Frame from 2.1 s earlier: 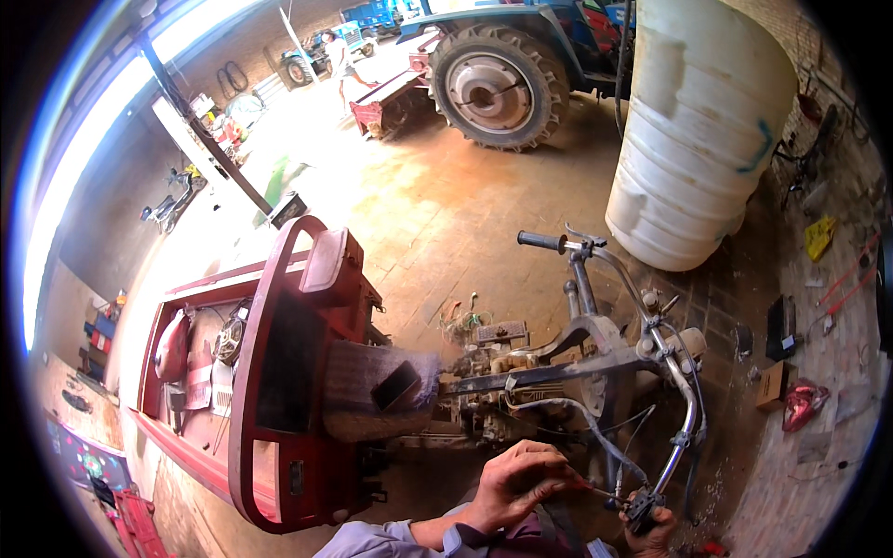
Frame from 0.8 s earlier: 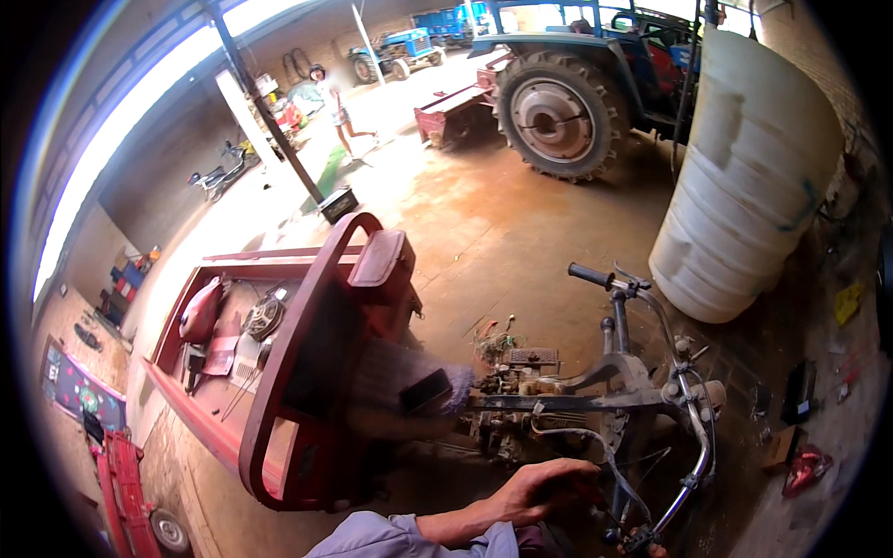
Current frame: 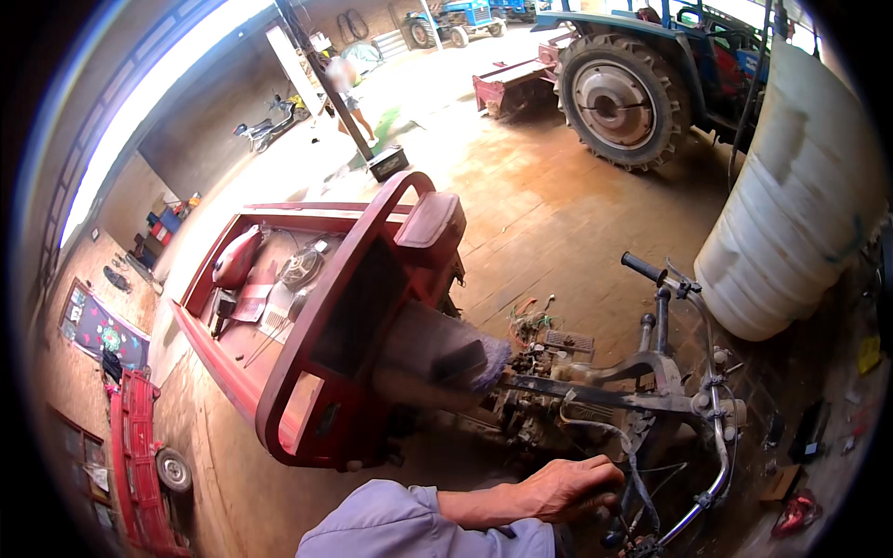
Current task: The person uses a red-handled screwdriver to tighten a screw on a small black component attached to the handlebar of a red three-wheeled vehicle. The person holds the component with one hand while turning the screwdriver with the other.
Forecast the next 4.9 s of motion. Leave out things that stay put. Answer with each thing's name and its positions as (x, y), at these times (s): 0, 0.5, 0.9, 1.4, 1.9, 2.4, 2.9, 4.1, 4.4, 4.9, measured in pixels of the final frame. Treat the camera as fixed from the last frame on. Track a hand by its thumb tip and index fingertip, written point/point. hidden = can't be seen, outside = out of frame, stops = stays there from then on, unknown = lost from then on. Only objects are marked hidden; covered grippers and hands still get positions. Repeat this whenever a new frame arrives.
red-handled screwdriver: (611, 499) (613, 505) (613, 493) (599, 502) (619, 509) (611, 518) (599, 506) (608, 495) (600, 487) (604, 496)
black handlebar switch housing: (645, 548) (648, 549) (652, 545) outside outside outside (664, 530) hidden hidden hidden
left hand: (610, 501)/(617, 480) (609, 512)/(624, 489) (613, 494)/(623, 465) (594, 509)/(603, 484) (590, 512)/(599, 484) (601, 510)/(610, 494) (608, 491)/(607, 478) (610, 487)/(613, 461) (604, 486)/(606, 462) (603, 497)/(603, 470)
right hand: (629, 511)/(617, 497) (637, 511)/(624, 495) (648, 509)/(633, 493) outside/(639, 541) outside/(639, 539) outside/(656, 538) (666, 519)/(656, 506) (649, 496)/(633, 489) (647, 491)/(630, 485) (669, 519)/(650, 511)

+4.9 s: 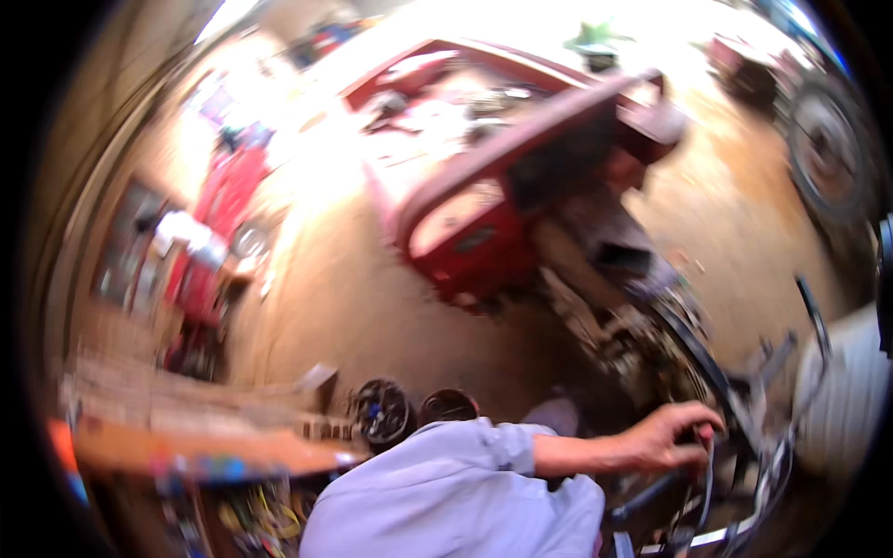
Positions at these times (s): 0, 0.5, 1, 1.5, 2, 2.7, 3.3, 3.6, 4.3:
red-handled screwdriver: (702, 453) (720, 461) (720, 453) (723, 454) (723, 458) (707, 457) (720, 454) (714, 455) (696, 471)
left hand: (700, 454)/(717, 426) (709, 450)/(723, 419) (702, 441)/(725, 421) (709, 458)/(722, 441) (708, 458)/(721, 444) (689, 455)/(709, 444) (720, 447)/(719, 436) (723, 444)/(708, 424) (698, 462)/(712, 442)
right hand: (688, 520)/(680, 503) (681, 556)/(677, 530) outside/(669, 530) outside/(671, 533) outside/(671, 533) outside/(671, 532) outside/(669, 532) outside/(670, 535) outside/(669, 535)

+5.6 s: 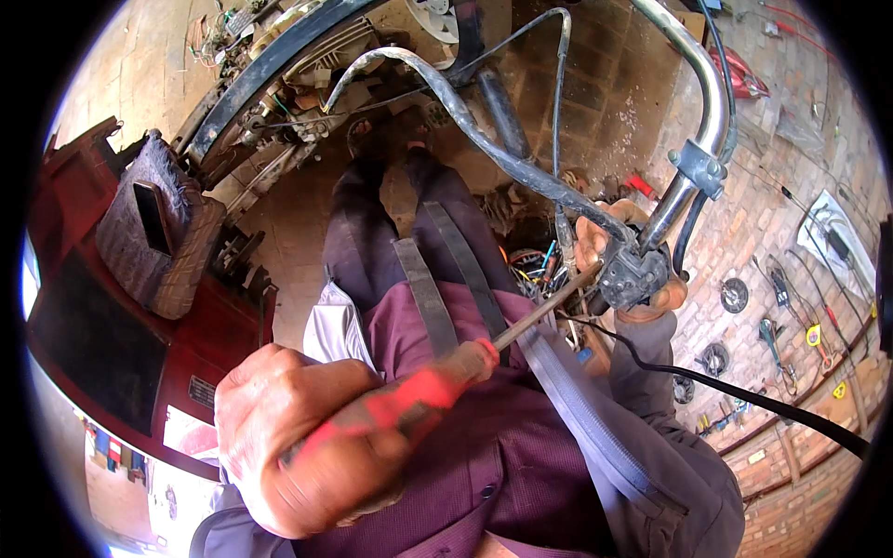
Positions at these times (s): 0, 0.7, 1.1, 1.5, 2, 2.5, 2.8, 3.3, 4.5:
red-handled screwdriver: (458, 371) (452, 365) (444, 360) (452, 351) (428, 376) (447, 362) (438, 369) (437, 358) (425, 300)
black handlebar switch housing: (632, 272) (630, 272) (629, 272) (634, 270) (634, 270) (636, 270) (637, 270) (637, 268) (606, 269)
left hand: (418, 467)/(405, 444) (424, 458)/(388, 412) (420, 487)/(351, 375) (411, 457)/(390, 408) (402, 467)/(294, 398) (410, 488)/(347, 453) (407, 470)/(359, 441) (434, 445)/(373, 428) (363, 347)/(306, 345)
right hand: (671, 310)/(611, 213) (664, 299)/(602, 208) (659, 302)/(601, 210) (666, 301)/(606, 208) (672, 307)/(609, 210) (674, 303)/(611, 210) (672, 299)/(610, 215) (667, 296)/(612, 215) (626, 301)/(589, 214)

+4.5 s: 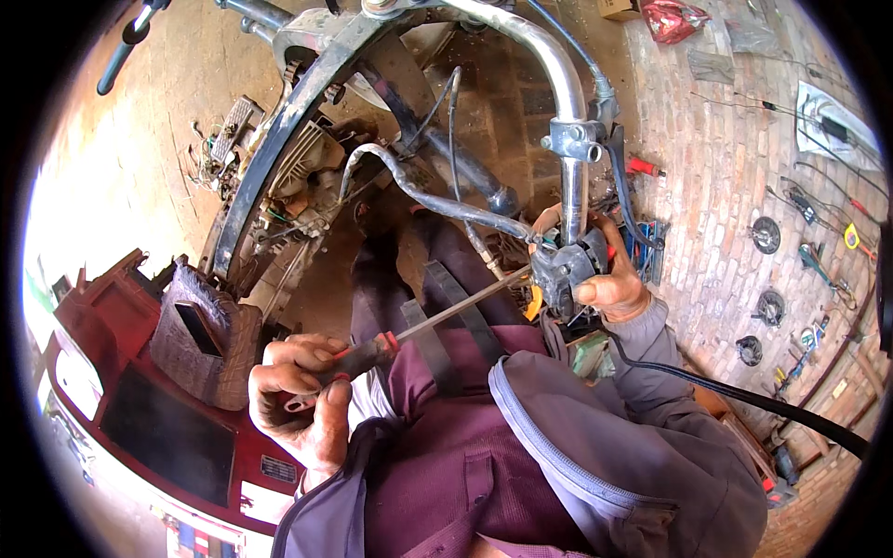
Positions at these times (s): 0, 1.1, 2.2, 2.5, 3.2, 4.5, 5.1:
red-handled screwdriver: (391, 340) (399, 360) (404, 362) (394, 366) (386, 350) (384, 346) (382, 341)
black handlebar switch housing: (567, 269) (578, 268) (579, 265) (576, 262) (558, 265) (546, 275) (552, 272)
left hand: (347, 383)/(310, 388) (343, 414)/(325, 379) (360, 415)/(333, 389) (290, 472)/(268, 361) (488, 291)/(488, 278) (462, 285)/(474, 276) (489, 280)/(497, 271)
right hand: (588, 294)/(541, 224) (604, 288)/(547, 219) (603, 286)/(546, 218) (601, 282)/(545, 209) (560, 284)/(546, 230) (573, 285)/(546, 229) (579, 268)/(556, 229)

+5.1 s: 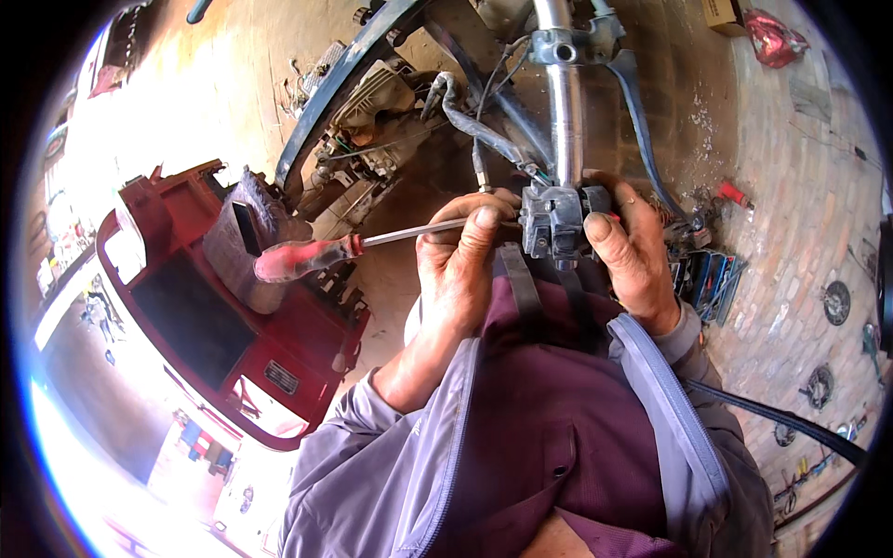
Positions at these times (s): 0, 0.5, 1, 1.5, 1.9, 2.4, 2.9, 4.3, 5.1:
red-handled screwdriver: (363, 243) (379, 267) (380, 269) (375, 264) (380, 270) (377, 274) (372, 275) (366, 264) (355, 268)
black handlebar switch housing: (561, 222) (569, 221) (576, 219) (571, 219) (576, 221) (577, 223) (581, 224) (581, 225) (600, 235)
left hand: (485, 210)/(504, 209) (502, 220)/(515, 217) (508, 224)/(519, 218) (502, 225)/(518, 219) (508, 228)/(521, 224) (379, 264)/(369, 219) (263, 330)/(258, 280) (263, 310)/(259, 267) (264, 338)/(245, 274)
right hand: (586, 217)/(581, 182) (533, 249)/(576, 173) (554, 225)/(573, 182) (560, 229)/(562, 178) (569, 236)/(564, 174) (575, 238)/(562, 184) (584, 246)/(569, 174) (580, 250)/(571, 173) (599, 261)/(592, 177)

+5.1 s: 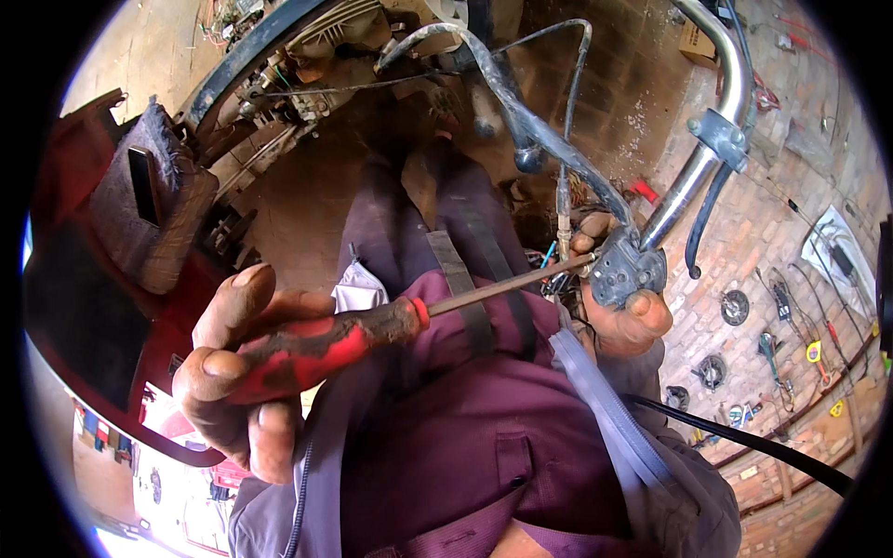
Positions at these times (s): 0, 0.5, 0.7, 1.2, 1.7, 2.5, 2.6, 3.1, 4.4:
red-handled screwdriver: (407, 318) (408, 326) (404, 313) (405, 294) (406, 307) (412, 320) (403, 353) (412, 331) (413, 338)
left hand: (266, 442)/(202, 341) (293, 429)/(251, 391) (262, 385)/(235, 347) (288, 392)/(242, 342) (317, 392)/(272, 341) (344, 415)/(276, 385) (355, 441)/(289, 419) (327, 400)/(257, 367) (351, 439)/(323, 428)
right hand: (634, 303)/(617, 207) (645, 315)/(620, 218) (650, 311)/(619, 223) (646, 312)/(613, 233) (642, 315)/(618, 230) (646, 311)/(616, 236) (647, 311)/(616, 235) (638, 303)/(604, 227) (636, 306)/(615, 223)

